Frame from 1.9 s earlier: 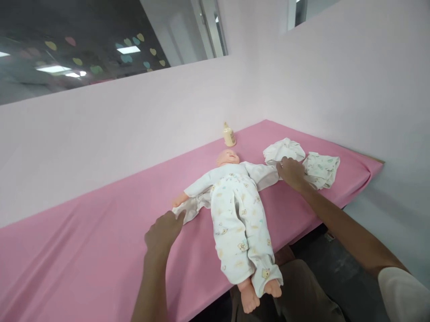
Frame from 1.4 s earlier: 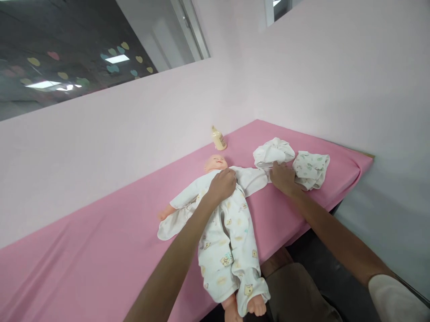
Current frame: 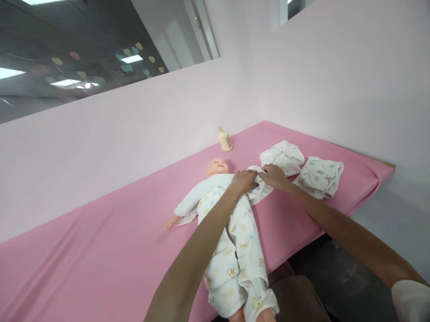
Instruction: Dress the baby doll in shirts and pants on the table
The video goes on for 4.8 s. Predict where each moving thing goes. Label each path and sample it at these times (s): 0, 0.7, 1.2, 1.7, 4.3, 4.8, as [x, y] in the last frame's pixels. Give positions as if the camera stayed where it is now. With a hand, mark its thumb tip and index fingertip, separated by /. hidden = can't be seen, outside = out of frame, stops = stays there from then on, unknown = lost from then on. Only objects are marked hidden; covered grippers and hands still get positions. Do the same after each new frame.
baby doll: [220, 188] [220, 190] [219, 192] [221, 191] [227, 182] [228, 182]
white baby shirt with yellow print: [259, 186] [264, 188] [265, 186] [264, 188] [108, 267] [157, 246]
left hand: [256, 184]/[255, 179] [255, 179]/[256, 175] [252, 175]/[253, 171] [259, 179]/[256, 172] [30, 280]/[29, 285] [160, 241]/[156, 226]
right hand: [259, 173]/[262, 176] [274, 170]/[277, 174] [276, 173]/[279, 177] [279, 166]/[278, 164] [237, 177]/[234, 181] [238, 178]/[236, 181]

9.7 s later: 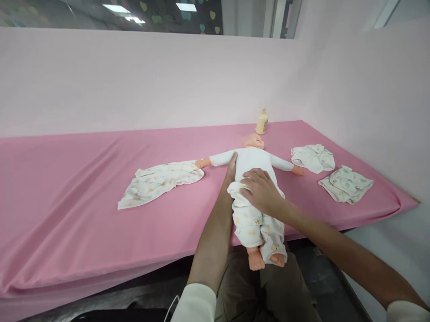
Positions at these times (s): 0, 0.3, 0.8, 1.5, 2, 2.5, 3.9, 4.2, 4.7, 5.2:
white baby pants with yellow print: [258, 219] [256, 224] [259, 221] [264, 223] [264, 227] [263, 227] [274, 250] [273, 250] [276, 265] [287, 276]
left hand: [238, 152]/[248, 155] [238, 153]/[248, 156] [240, 153]/[248, 161] [256, 219]/[241, 192] [262, 278]/[249, 211] [263, 266]/[244, 211] [264, 256]/[257, 239] [258, 252]/[255, 255] [253, 264]/[257, 267] [254, 267]/[241, 253]
right hand: [244, 187]/[243, 188] [245, 216]/[240, 222] [282, 201]/[277, 188] [283, 207]/[278, 197] [285, 262]/[279, 198] [279, 268]/[281, 202] [281, 261]/[276, 245] [282, 259]/[277, 241] [280, 265]/[284, 260] [302, 258]/[298, 245]

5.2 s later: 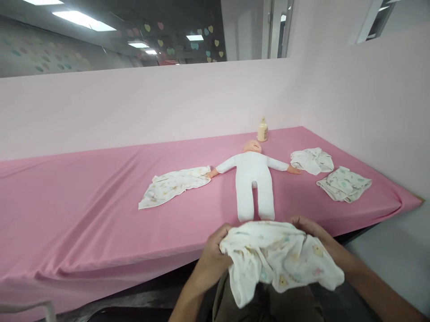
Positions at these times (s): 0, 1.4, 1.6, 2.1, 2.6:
white baby pants with yellow print: [277, 258] [250, 153] [254, 136] [250, 168] [263, 150]
left hand: [249, 251]/[239, 240] [222, 83]/[224, 80] [232, 67]/[233, 62] [246, 99]/[245, 79] [264, 190]/[265, 179]
right hand: [290, 242]/[288, 233] [273, 92]/[277, 87] [268, 72]/[274, 65] [255, 115]/[258, 93] [278, 74]/[288, 55]

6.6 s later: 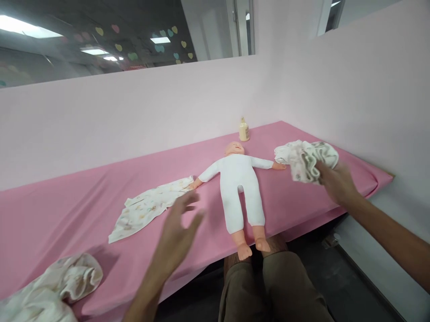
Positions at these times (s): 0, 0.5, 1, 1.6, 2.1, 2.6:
white baby shirt with green print: [311, 160] [241, 196] [213, 202] [238, 217] [241, 194] [236, 143]
left hand: [204, 209]/[197, 193] [224, 181]/[224, 184] [207, 168]/[207, 172] [237, 194]/[232, 181] [211, 178]/[213, 180] [158, 105]/[153, 102]
right hand: [311, 161]/[309, 164] [271, 171]/[280, 185] [280, 170]/[281, 169] [253, 188]/[249, 187] [271, 157]/[267, 154] [276, 91]/[278, 90]

